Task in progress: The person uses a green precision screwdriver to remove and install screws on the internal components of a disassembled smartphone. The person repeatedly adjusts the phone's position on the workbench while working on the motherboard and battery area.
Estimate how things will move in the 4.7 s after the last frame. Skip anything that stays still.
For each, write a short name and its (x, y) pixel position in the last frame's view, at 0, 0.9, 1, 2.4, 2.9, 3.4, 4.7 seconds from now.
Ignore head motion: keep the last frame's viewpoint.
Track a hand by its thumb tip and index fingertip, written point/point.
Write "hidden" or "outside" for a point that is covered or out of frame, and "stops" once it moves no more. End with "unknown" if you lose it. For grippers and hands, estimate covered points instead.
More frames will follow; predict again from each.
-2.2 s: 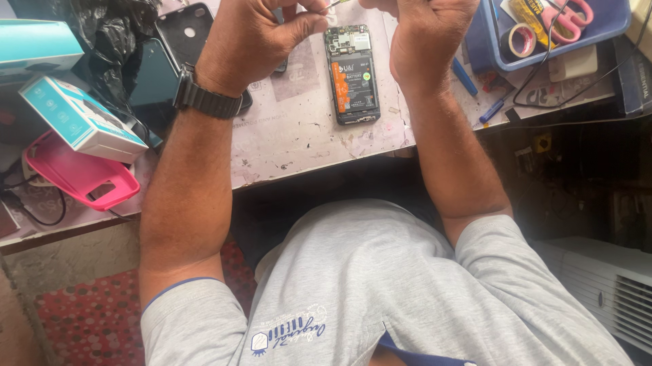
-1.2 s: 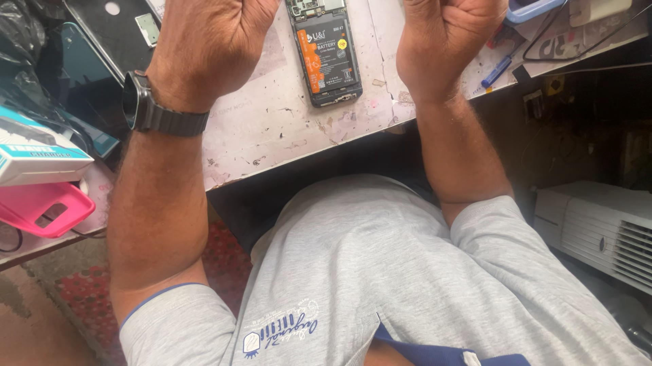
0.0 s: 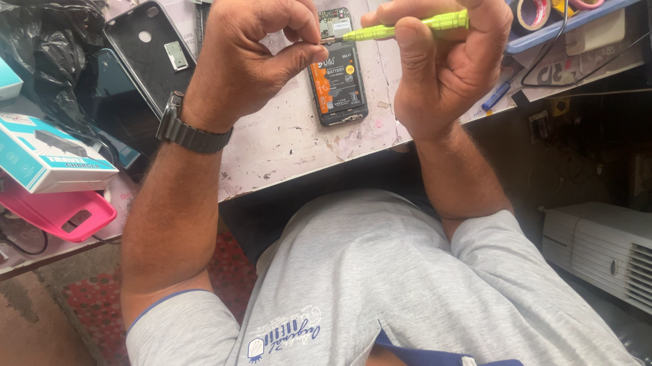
green precision screwdriver: (410, 27) (404, 26) (404, 26) (389, 28) (384, 31) stops
left hand: (322, 53)/(312, 50) (321, 47)/(318, 49) (319, 47)/(317, 48) (315, 44)/(307, 45) (311, 42)/(305, 46) (313, 44)/(303, 48) (315, 47)/(301, 52)
right hand: (409, 34)/outside (401, 37)/outside (401, 36)/outside (389, 32)/outside (383, 36)/outside stops

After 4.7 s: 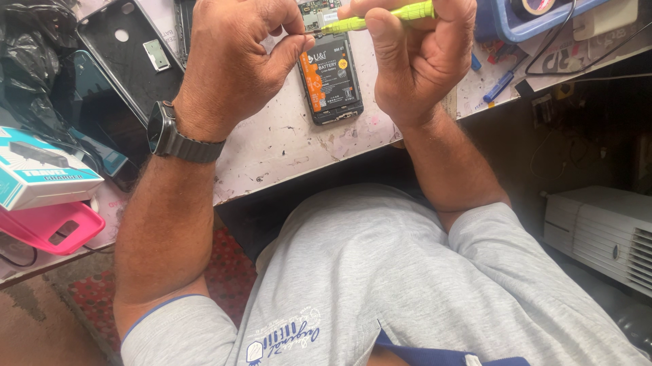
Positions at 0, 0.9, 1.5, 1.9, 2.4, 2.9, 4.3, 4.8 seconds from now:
right hand: (377, 22)/outside (378, 20)/outside (379, 21)/outside (377, 20)/outside (373, 22)/outside (366, 21)/outside (364, 17)/outside (364, 15)/outside

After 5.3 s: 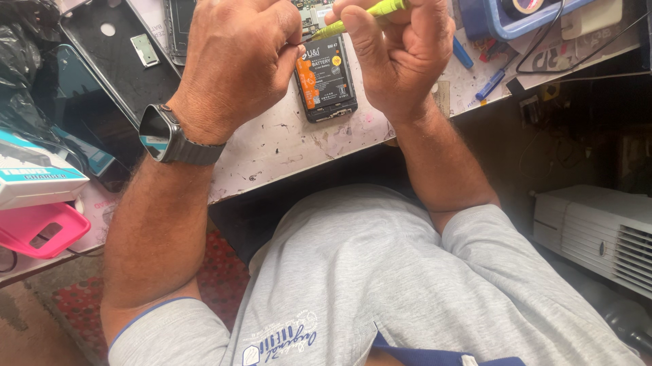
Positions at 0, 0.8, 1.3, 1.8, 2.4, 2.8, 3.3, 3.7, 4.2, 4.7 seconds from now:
green precision screwdriver: (357, 18) (348, 22) (342, 24) (343, 17) (382, 11) (411, 30) (398, 24) (392, 20) (386, 13) (385, 14)
left hand: (294, 42)/(281, 50) (300, 55)/(281, 55) (287, 36)/(281, 35) (278, 7)/(272, 21) (292, 14)/(285, 11) (321, 46)/(308, 43) (319, 57)/(297, 51) (316, 51)/(297, 53) stops
right hand: (353, 13)/outside (341, 14)/outside (355, 2)/outside outside (362, 15)/outside (404, 37)/outside (392, 30)/outside (385, 24)/outside (387, 15)/outside (388, 11)/outside

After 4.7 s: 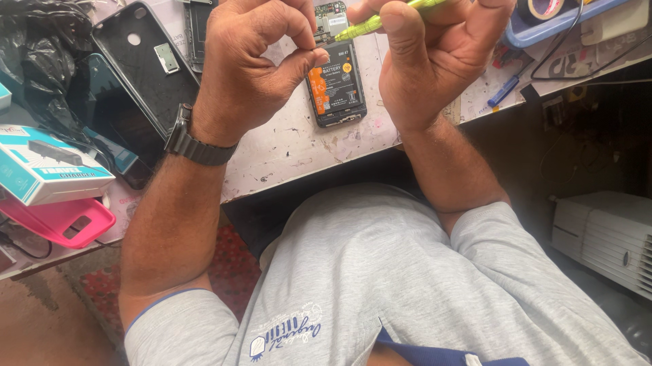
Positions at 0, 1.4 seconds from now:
left hand: (325, 51)/(304, 56) (311, 44)/(301, 53)
right hand: (395, 13)/outside (378, 16)/outside

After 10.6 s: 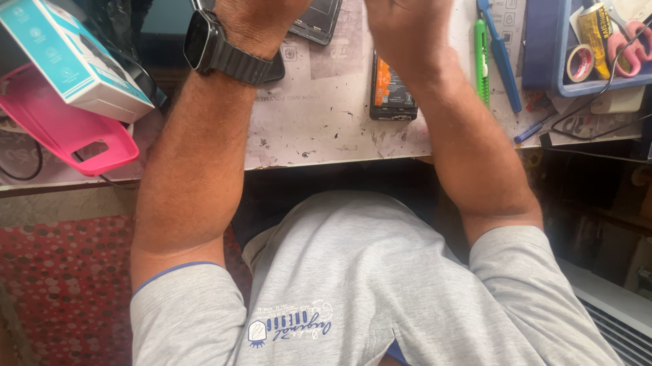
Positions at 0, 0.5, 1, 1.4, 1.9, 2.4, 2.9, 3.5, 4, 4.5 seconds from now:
green precision screwdriver: hidden hidden hidden hidden (421, 7) (431, 8) (449, 12) stops

